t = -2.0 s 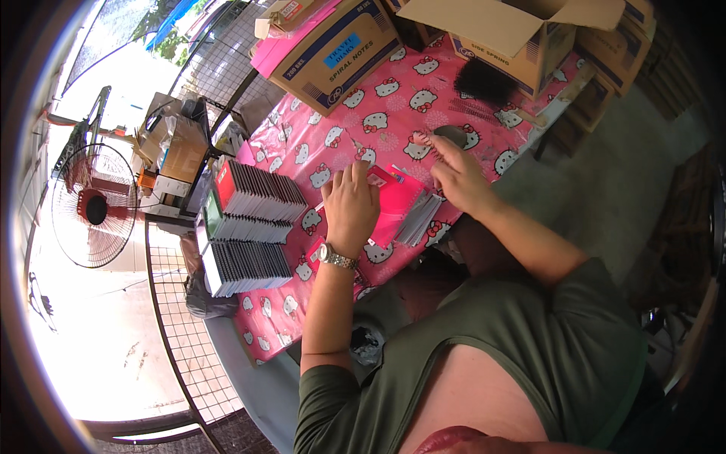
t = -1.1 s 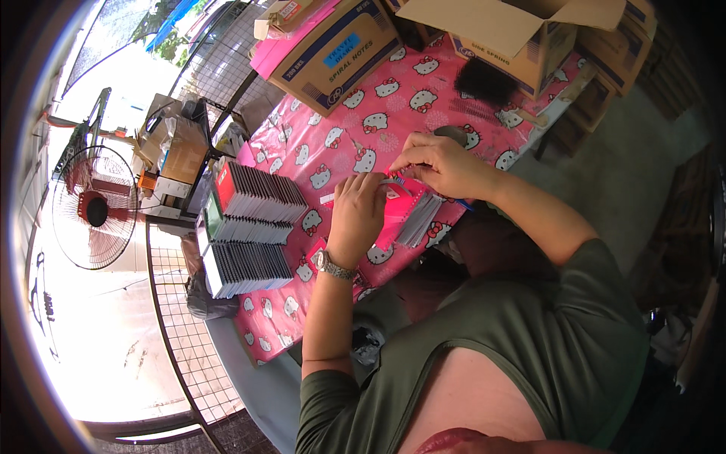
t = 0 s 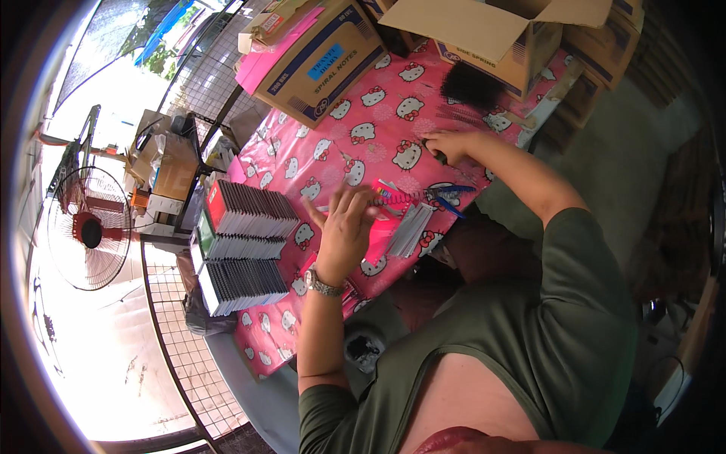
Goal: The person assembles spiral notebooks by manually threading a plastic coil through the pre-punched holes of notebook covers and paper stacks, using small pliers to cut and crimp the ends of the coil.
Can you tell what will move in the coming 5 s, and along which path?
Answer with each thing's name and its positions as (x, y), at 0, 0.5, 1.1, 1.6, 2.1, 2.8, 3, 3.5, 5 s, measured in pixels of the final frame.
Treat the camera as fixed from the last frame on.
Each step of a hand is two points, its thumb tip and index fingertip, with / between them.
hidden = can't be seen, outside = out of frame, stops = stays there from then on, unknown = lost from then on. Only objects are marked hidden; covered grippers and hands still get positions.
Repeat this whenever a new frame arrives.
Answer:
dark gray-green pad: (438, 153) (387, 174) (358, 179) (345, 187) (354, 169) (415, 153) stops
blue-handled pliers: (447, 196) (447, 196) (447, 196) (447, 196) (447, 196) (391, 197) (358, 240) (414, 174) (437, 198)
pink notebook: (361, 218) (368, 222) (365, 223) (365, 221) (366, 219) (361, 205) (361, 196) (295, 252) hidden
pink notebook: (391, 202) (391, 202) (391, 202) (391, 202) (391, 202) (391, 202) (391, 202) (391, 202) (364, 232)
thin black spiral coil: (403, 197) (398, 199) (382, 193) (364, 200) (360, 199) (345, 186) (348, 185) (293, 245) hidden
left hand: (369, 214)/(362, 198) (367, 216)/(356, 202) (349, 221)/(336, 211) (343, 218)/(332, 210) (344, 217)/(335, 211) (335, 217)/(337, 213) (339, 222)/(338, 214) (287, 251)/(282, 242) (374, 223)/(370, 209)
right hand: (437, 158)/(425, 151) (392, 189)/(377, 192) (363, 186)/(349, 193) (341, 180)/(335, 195) (365, 175)/(373, 166) (404, 213)/(393, 178) (374, 246)/(354, 212) (415, 197)/(405, 172) (429, 143)/(427, 142)

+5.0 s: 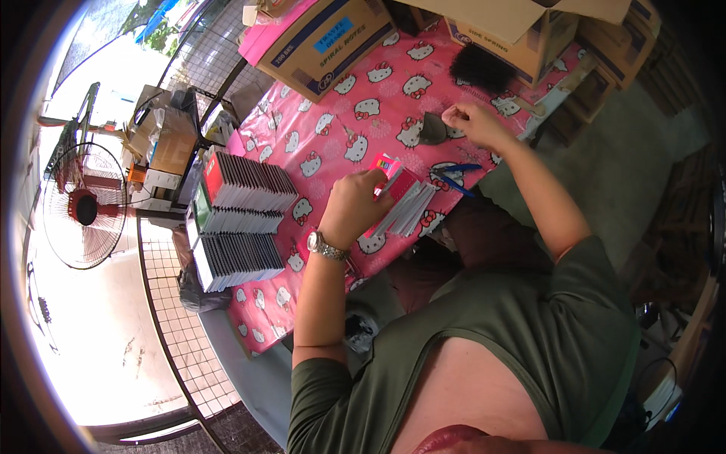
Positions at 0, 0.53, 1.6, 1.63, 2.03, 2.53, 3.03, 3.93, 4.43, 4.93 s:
dark gray-green pad: (432, 129) (432, 129) (432, 129) (432, 129) (429, 134) (396, 151) (376, 143) (363, 145) (364, 152) (417, 140)
pink notebook: (372, 200) (371, 188) (366, 198) (366, 197) (363, 202) (375, 192) (375, 192) (380, 187) (377, 188) (374, 174)
thin black spiral coil: (456, 117) (417, 180) (391, 181) (391, 180) (402, 181) (408, 170) (397, 157) (399, 155) (393, 168) (364, 151)
left hand: (383, 193)/(380, 178) (370, 179)/(364, 163) (377, 190)/(379, 172) (377, 190)/(378, 173) (372, 187)/(364, 172) (365, 190)/(359, 173) (348, 190)/(340, 177) (356, 185)/(347, 171) (357, 189)/(348, 179) (346, 185)/(342, 181)
right hand: (447, 120)/(445, 119) (405, 184)/(399, 152) (398, 187)/(392, 166) (394, 187)/(389, 166) (437, 144)/(429, 131) (418, 165)/(391, 156) (392, 161)/(361, 158) (374, 140)/(344, 148) (374, 162)/(353, 164) (428, 157)/(432, 127)

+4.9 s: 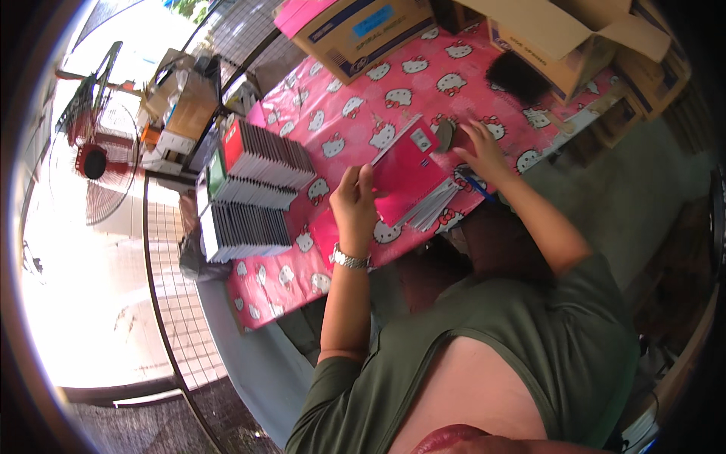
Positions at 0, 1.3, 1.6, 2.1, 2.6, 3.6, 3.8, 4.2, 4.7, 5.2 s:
blue-handled pliers: (474, 183) (418, 203) (420, 204) (418, 213) (474, 185) (491, 185) stops
pink notebook: (405, 163) (421, 184) (418, 176) (402, 169) (327, 238) (345, 242) stops
pink notebook: hidden hidden hidden (413, 180) (413, 180) (412, 195) (418, 193) (410, 186) (413, 192) (414, 198)
thin black spiral coil: (397, 138) (404, 142) (402, 144) (394, 147) (340, 233) hidden hidden hidden hidden hidden
thin black spiral coil: hidden hidden hidden hidden hidden (478, 133) (466, 136) (441, 161) (435, 171) (442, 183)
left hand: (374, 170)/(370, 165) (382, 176)/(383, 171) (379, 183)/(378, 171) (375, 186)/(371, 172) (323, 259)/(313, 255) (418, 194)/(418, 183) (410, 188)/(412, 172) (404, 171)/(400, 158) (414, 182)/(413, 164) (413, 187)/(416, 173)
right hand: (455, 155)/(463, 126) (425, 211)/(410, 178) (426, 216)/(413, 182) (420, 217)/(406, 211) (471, 170)/(474, 153) (481, 146)/(472, 130) (467, 146)/(458, 135) (442, 152)/(425, 145) (439, 168)/(426, 148) (445, 139)/(438, 122)

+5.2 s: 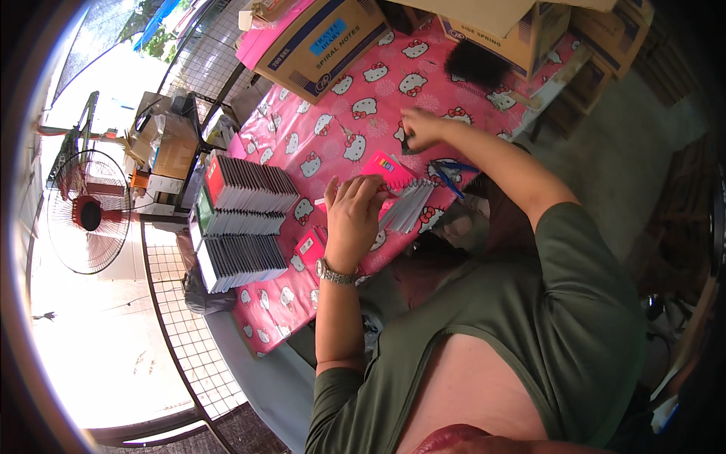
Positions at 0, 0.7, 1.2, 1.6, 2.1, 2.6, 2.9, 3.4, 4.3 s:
dark gray-green pad: (407, 143) (387, 149) (375, 156) (361, 154) (432, 125) (438, 119) stops
blue-handled pliers: (448, 174) (448, 174) (448, 174) (448, 174) (448, 174) (408, 192) (387, 207) (449, 165) (458, 169)
pink notebook: (369, 207) (378, 192) (372, 199) (371, 195) (369, 173) (369, 167) (369, 166) (299, 244) (304, 252)
pink notebook: hidden hidden hidden hidden (383, 187) (383, 187) (383, 187) (383, 187) (373, 203)
thin black spiral coil: (406, 185) (409, 167) (399, 169) (378, 170) (359, 159) (364, 157) (366, 157) hidden hidden
left hand: (379, 195)/(379, 181) (376, 184)/(367, 170) (353, 192)/(345, 181) (353, 190)/(343, 177) (342, 183)/(339, 179) (357, 193)/(351, 188) (360, 198)/(353, 187) (296, 233)/(298, 232) (391, 202)/(385, 191)
right hand: (411, 141)/(402, 126) (399, 148)/(378, 150) (382, 146)/(364, 149) (367, 144)/(351, 159) (433, 142)/(430, 113) (420, 200)/(403, 169) (403, 218)/(384, 190) (452, 168)/(448, 149) (440, 72)/(435, 68)

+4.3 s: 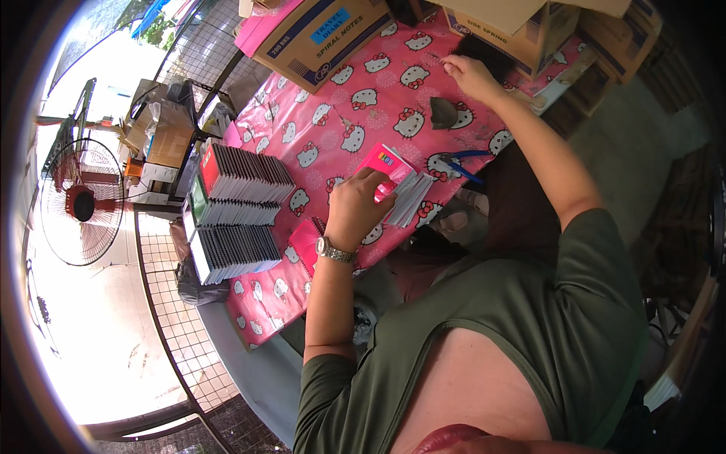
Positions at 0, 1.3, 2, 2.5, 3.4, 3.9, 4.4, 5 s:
dark gray-green pad: (442, 112) (442, 112) (442, 112) (444, 125) (376, 143) (358, 150) (442, 116) (442, 116)
blue-handled pliers: (459, 163) (459, 163) (459, 163) (459, 163) (459, 163) (459, 163) (454, 164) (380, 192)
pink notebook: (375, 195) (361, 181) (365, 185) (374, 195) (368, 190) (369, 184) (355, 158) (361, 155)
thin black spiral coil: (442, 61) (401, 152) (403, 156) (421, 154) (386, 167) (372, 163) (348, 146) (349, 141)
left hand: (391, 195)/(386, 183) (369, 164)/(364, 153) (378, 165)/(376, 148) (376, 171)/(374, 159) (348, 180)/(340, 167) (352, 175)/(341, 163) (330, 169)/(328, 165) (336, 168)/(335, 164)
right hand: (447, 65)/(442, 60) (395, 149)/(382, 143) (411, 164)/(391, 148) (420, 116)/(411, 102) (387, 154)/(361, 150) (373, 150)/(351, 153) (452, 159)/(453, 129) (392, 198)/(378, 162)

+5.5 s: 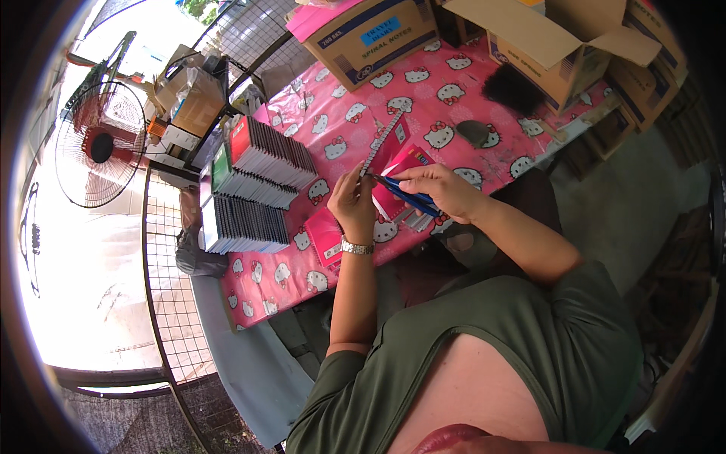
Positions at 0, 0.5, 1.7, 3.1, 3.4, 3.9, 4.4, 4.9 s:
dark gray-green pad: (473, 133) (473, 133) (473, 133) (463, 141) (434, 130) (427, 138) (402, 134) (422, 136)
blue-handled pliers: (404, 192) (466, 178) stops
pink notebook: (388, 149) (326, 237) (322, 228) stops
thin black spiral coil: (381, 141) (339, 232) hidden hidden hidden hidden hidden hidden
thin black spiral coil: hidden hidden hidden (432, 171) (437, 165) (425, 162) (418, 158) (406, 161)
left hand: (364, 176)/(363, 165) (316, 259)/(306, 257) (409, 152)/(405, 139) (403, 171)/(395, 155) (407, 173)/(396, 159) (386, 173)/(381, 159) (385, 171)/(376, 158) (383, 168)/(374, 158)
right hand: (401, 190)/(389, 183) (466, 180)/(467, 165) (419, 174)/(419, 145) (471, 151)/(465, 137) (444, 144)/(435, 137) (428, 147)/(414, 145) (407, 151)/(395, 147) (428, 146)/(431, 132)

